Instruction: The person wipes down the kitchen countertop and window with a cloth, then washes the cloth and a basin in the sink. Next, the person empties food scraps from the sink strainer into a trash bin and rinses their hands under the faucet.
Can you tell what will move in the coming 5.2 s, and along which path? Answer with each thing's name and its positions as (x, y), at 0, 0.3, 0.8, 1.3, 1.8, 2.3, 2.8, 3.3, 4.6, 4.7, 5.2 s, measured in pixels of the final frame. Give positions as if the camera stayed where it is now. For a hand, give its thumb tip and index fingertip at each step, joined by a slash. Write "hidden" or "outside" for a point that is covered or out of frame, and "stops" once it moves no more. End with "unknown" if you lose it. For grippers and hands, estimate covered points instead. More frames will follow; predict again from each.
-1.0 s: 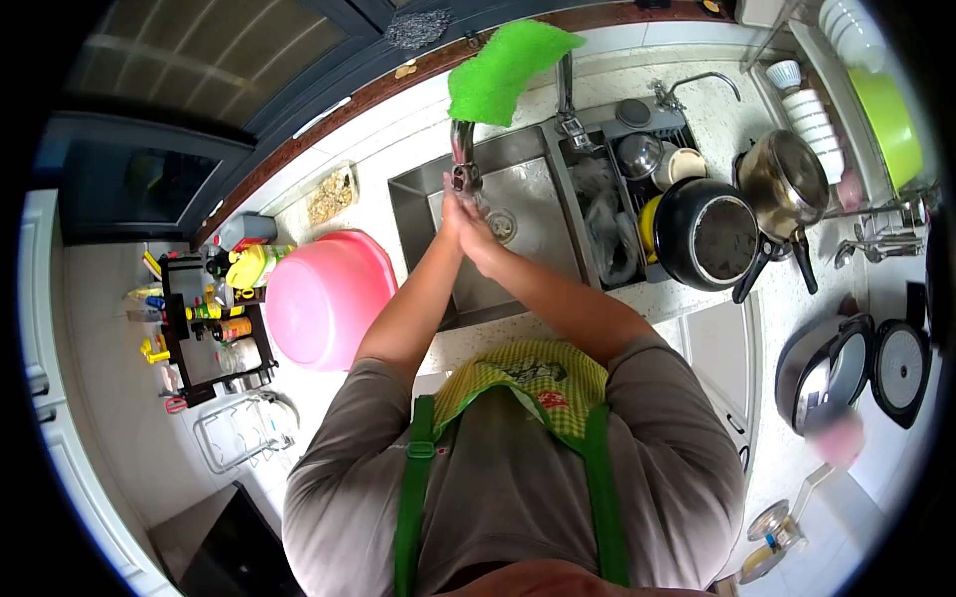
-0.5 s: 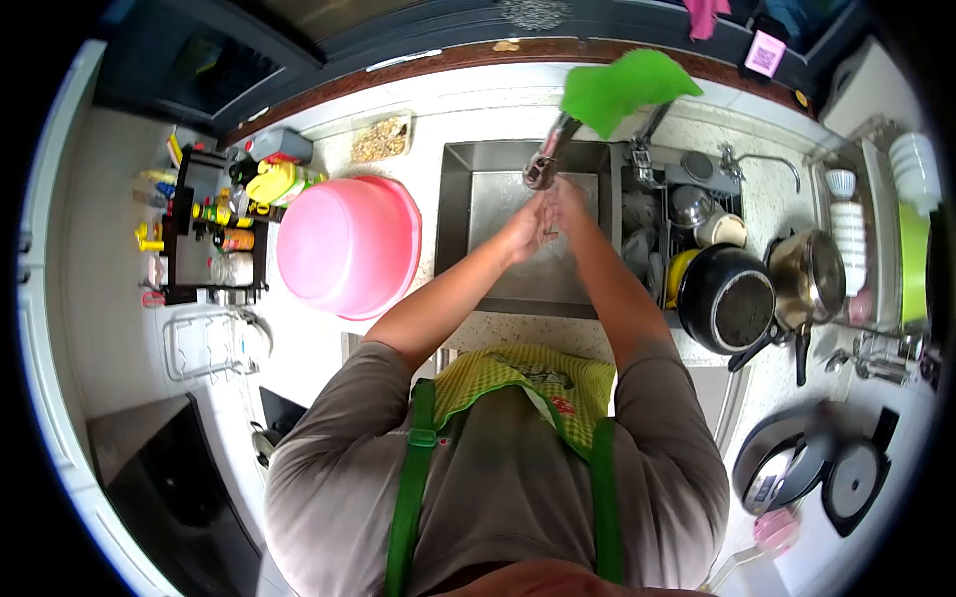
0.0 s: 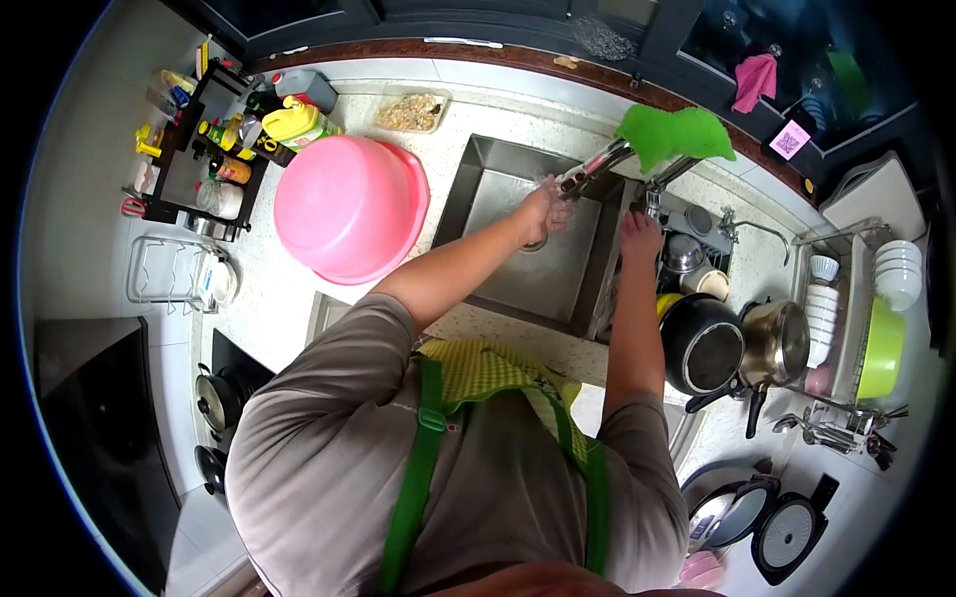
left hand: (551, 174)/(571, 188) (563, 191)/(569, 204) (517, 204)/(528, 207) (479, 209)/(499, 203) (459, 171)/(484, 157) (497, 240)/(511, 221) (476, 270)/(485, 245) (492, 227)/(511, 222) (506, 273)/(514, 246) (497, 280)/(505, 241) (483, 278)/(491, 255)
right hand: (657, 217)/(644, 211) (661, 209)/(642, 202) (528, 209)/(515, 203) (481, 211)/(480, 201) (490, 195)/(474, 187) (496, 243)/(499, 231) (515, 281)/(522, 258) (518, 289)/(513, 272) (535, 285)/(534, 259) (533, 285)/(540, 256) (537, 291)/(545, 271)

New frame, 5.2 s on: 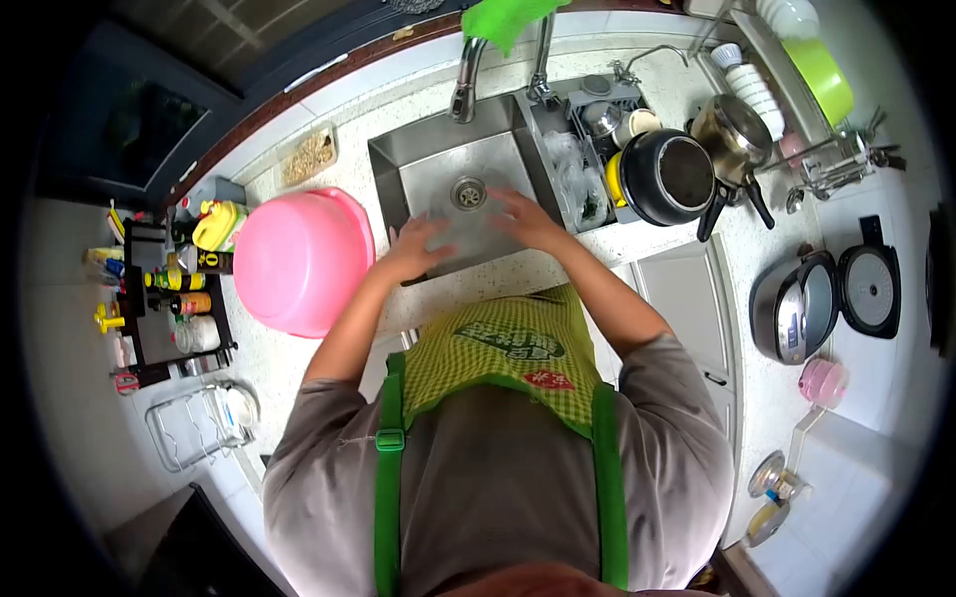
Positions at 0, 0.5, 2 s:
left hand: (441, 231)/(437, 212) (434, 231)/(447, 211) (530, 230)/(507, 209)
right hand: (492, 211)/(489, 193) (482, 216)/(479, 201) outside

